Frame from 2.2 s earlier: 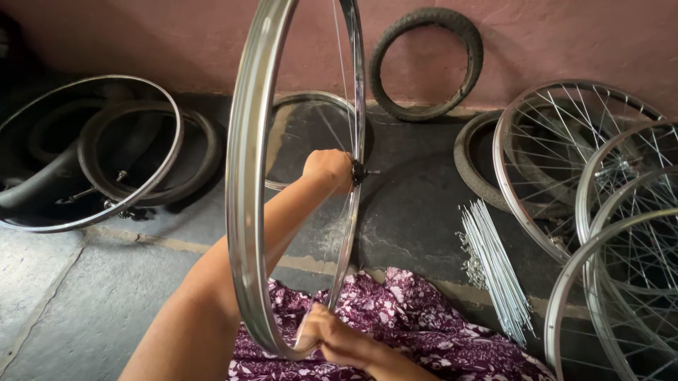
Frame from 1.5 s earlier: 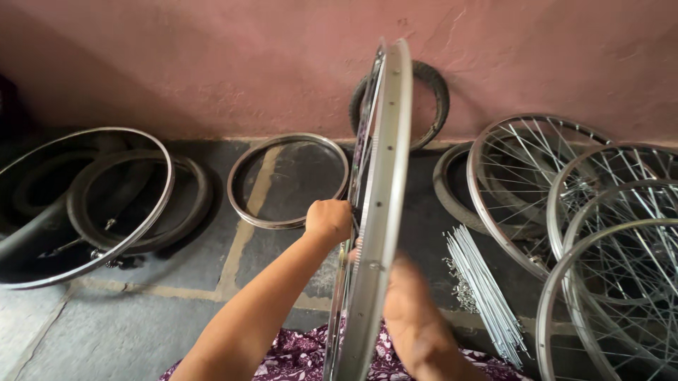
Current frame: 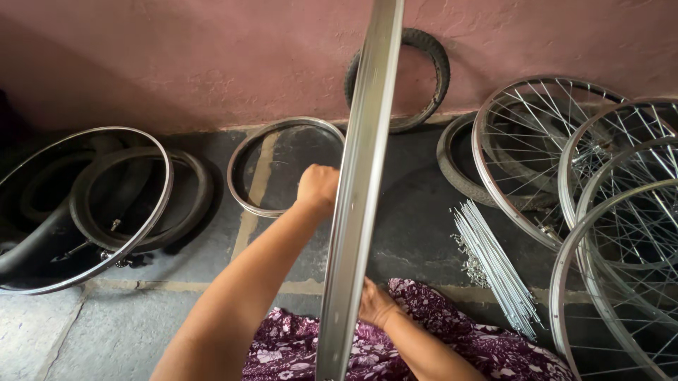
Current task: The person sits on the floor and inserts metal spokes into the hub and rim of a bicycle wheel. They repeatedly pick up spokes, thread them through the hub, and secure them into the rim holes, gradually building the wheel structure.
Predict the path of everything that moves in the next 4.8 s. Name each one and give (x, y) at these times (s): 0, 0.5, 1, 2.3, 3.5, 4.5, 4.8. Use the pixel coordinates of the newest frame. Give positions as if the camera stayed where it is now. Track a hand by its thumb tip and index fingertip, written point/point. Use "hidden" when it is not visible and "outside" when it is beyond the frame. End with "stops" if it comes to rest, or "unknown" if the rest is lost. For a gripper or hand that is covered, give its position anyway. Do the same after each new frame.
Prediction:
partly laced silver bicycle wheel with black hub: (355, 190) (366, 211) (318, 214) (319, 194) (320, 187) (307, 214) (324, 220)
left hand: (341, 196)/(336, 197) (346, 211)/(345, 214) (327, 212)/(328, 213) (342, 202)/(346, 199) (325, 192)/(331, 189) (327, 219)/(331, 211) (343, 222)/(347, 212)
right hand: (340, 304)/(330, 296) (392, 266)/(396, 236) outside/(258, 371) (332, 265)/(352, 216) (312, 350)/(313, 347) (486, 272)/(498, 261) (498, 264)/(500, 261)

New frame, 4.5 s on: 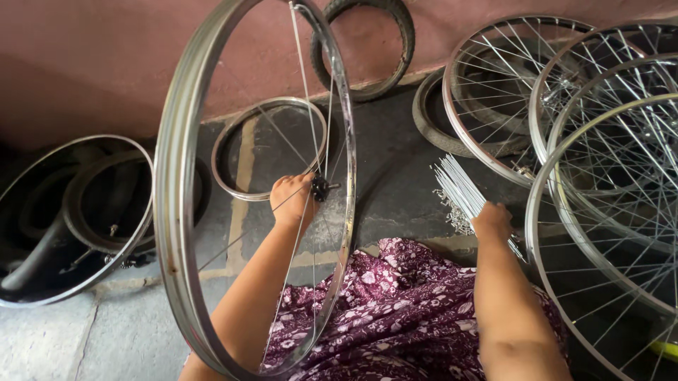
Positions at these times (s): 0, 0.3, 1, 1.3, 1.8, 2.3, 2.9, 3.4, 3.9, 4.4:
partly laced silver bicycle wheel with black hub: (291, 188) (308, 191) (297, 190) (305, 190) (307, 198) (306, 199) (311, 201) (319, 202) (319, 200) (313, 199)
thin metal spoke: hidden hidden (497, 160) (398, 239) (399, 226) (378, 226) (389, 219) (394, 217) (376, 225) (339, 240)
left hand: (311, 190)/(314, 182) (327, 191)/(329, 180) (315, 190)/(320, 176) (318, 188)/(323, 176) (317, 197)/(323, 183) (317, 199)/(322, 184) (324, 196)/(325, 192) (326, 200)/(328, 185) (334, 242)/(329, 225) (323, 245)/(324, 245)
right hand: (474, 219)/(484, 208) (484, 211)/(487, 207) (463, 193)/(468, 192) (381, 241)/(387, 239) (373, 223)/(373, 224) (359, 217)/(359, 211) (344, 199)/(337, 175) (351, 197)/(342, 183) stops

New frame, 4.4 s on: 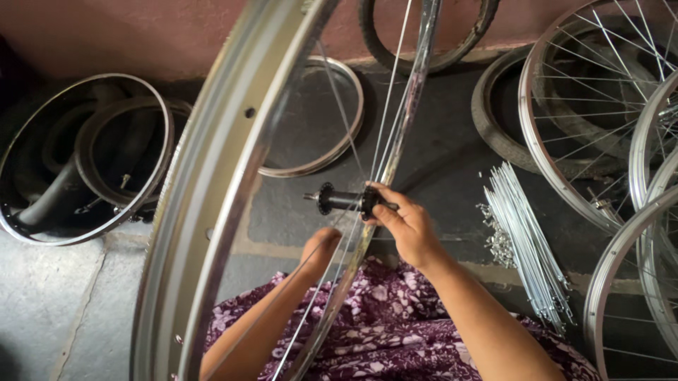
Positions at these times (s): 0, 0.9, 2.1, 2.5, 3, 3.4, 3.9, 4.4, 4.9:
partly laced silver bicycle wheel with black hub: (331, 199) (336, 188) (329, 198) (325, 199) (323, 201) (328, 200) (321, 205) (305, 200) (307, 204)
thin metal spoke: (355, 235) (268, 214) (289, 215) (314, 213) (415, 226) (438, 231) (446, 244) (460, 237) (394, 327)
left hand: (336, 238)/(337, 237) (175, 234)/(184, 232) (204, 228)/(212, 215) (239, 216)/(245, 213) (323, 223)/(309, 203) (344, 211)/(355, 188) (337, 212)/(350, 193) (330, 208)/(338, 185) (333, 210)/(342, 187)
right hand: (378, 207)/(370, 186) (372, 199)/(367, 177) (371, 207)/(365, 184) (366, 211)/(362, 188) (366, 212)/(361, 188) (370, 210)/(365, 188) (373, 232)/(383, 216) (412, 231)/(412, 230) (360, 292)/(373, 292)

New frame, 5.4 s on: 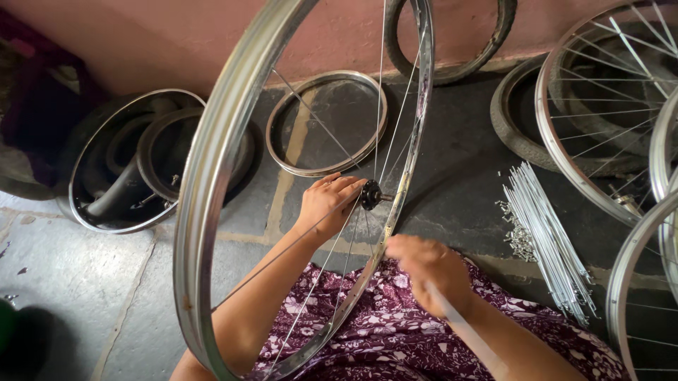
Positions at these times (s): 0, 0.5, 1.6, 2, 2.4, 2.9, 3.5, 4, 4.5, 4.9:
partly laced silver bicycle wheel with black hub: (337, 193) (347, 184) (344, 187) (341, 186) (351, 185) (345, 184) (322, 213) (327, 213) (349, 191) (343, 189)
thin metal spoke: (436, 296) (360, 277) (273, 260) (280, 255) (286, 250) (309, 203) (304, 214) (285, 226) (303, 220) (292, 229)
left hand: (356, 200)/(365, 179) (357, 195)/(370, 174) (355, 198)/(369, 179) (352, 200)/(366, 180) (365, 204)/(370, 188) (338, 179)/(341, 179) (270, 261)/(300, 184) (213, 269)/(227, 234) (182, 289)/(212, 227) (170, 307)/(188, 262)
right hand: (400, 261)/(396, 255) (349, 282)/(337, 276) (290, 257)/(273, 254) (278, 247)/(293, 251) (281, 249)/(281, 235) (312, 201)/(308, 192) (321, 199)/(317, 191) (387, 198)/(388, 179) (370, 238)/(371, 239) (369, 236)/(371, 229)

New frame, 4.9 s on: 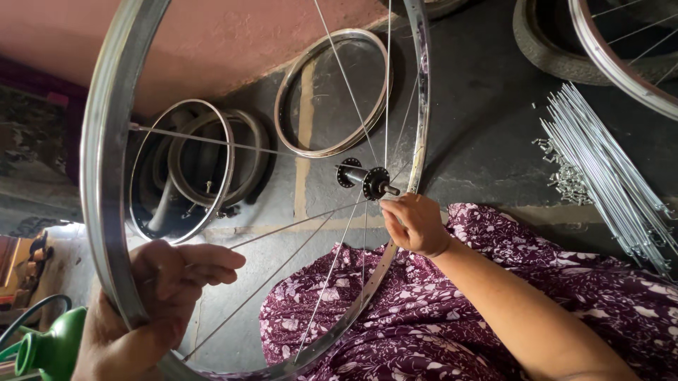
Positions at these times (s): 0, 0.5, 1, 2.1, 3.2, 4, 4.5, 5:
partly laced silver bicycle wheel with black hub: (323, 178) (320, 181) (323, 179) (319, 181) (286, 206) (339, 158) (373, 139) (360, 165)
thin metal spoke: (278, 231) (276, 236) (275, 236) (273, 236) hidden hidden hidden (343, 240)
left hand: (170, 329)/(175, 287) (178, 334)/(187, 285) (176, 336)/(176, 296) (184, 335)/(182, 297) (276, 290)/(295, 240) (335, 264)/(334, 219) (291, 262)/(324, 220) (334, 231)/(355, 214)
right hand: (384, 210)/(383, 203) (379, 216)/(373, 197) (374, 218)/(371, 195) (366, 223)/(367, 183) (461, 178)/(462, 145) (415, 325)/(401, 285) (390, 351)/(381, 334) (412, 361)/(394, 338)

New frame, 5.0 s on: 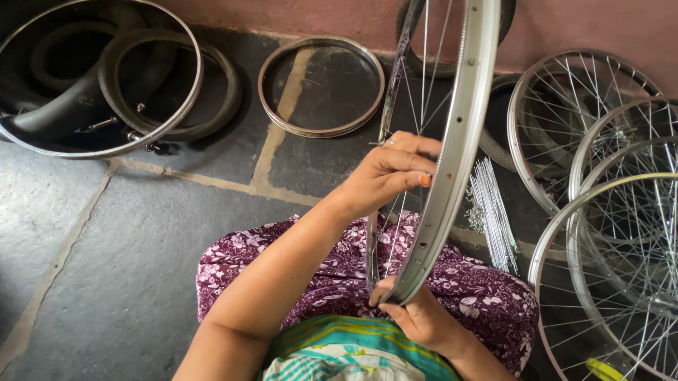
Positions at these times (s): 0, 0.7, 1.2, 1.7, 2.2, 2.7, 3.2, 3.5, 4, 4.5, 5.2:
partly laced silver bicycle wheel with black hub: (426, 148) (418, 143) (419, 142) (414, 143) (416, 146) (416, 147) (419, 138) (415, 133) (415, 132) (411, 138) (404, 140)
thin metal spoke: (422, 190) (406, 186) (408, 184) hidden hidden hidden hidden hidden hidden hidden hidden
small metal spoke nipple: hidden hidden hidden hidden hidden hidden hidden hidden hidden (457, 208) (428, 160)
left hand: (423, 182)/(437, 176) (423, 164)/(434, 171) (421, 163)/(429, 165) (424, 180)/(434, 181) (417, 189)/(426, 187) (413, 193)/(423, 192) (413, 188)/(422, 188) (417, 183)/(427, 181) (417, 179)/(425, 177) (420, 170)/(428, 164) (421, 167)/(432, 157)
right hand: (383, 308)/(376, 288) (379, 305)/(372, 286) (377, 307)/(371, 287) (376, 309)/(370, 288) (376, 308)/(371, 296) (448, 261)/(444, 245) (470, 230)/(470, 226) (466, 226)/(467, 222) (468, 212)/(471, 208) (464, 210)/(464, 203) (437, 161)/(438, 150)

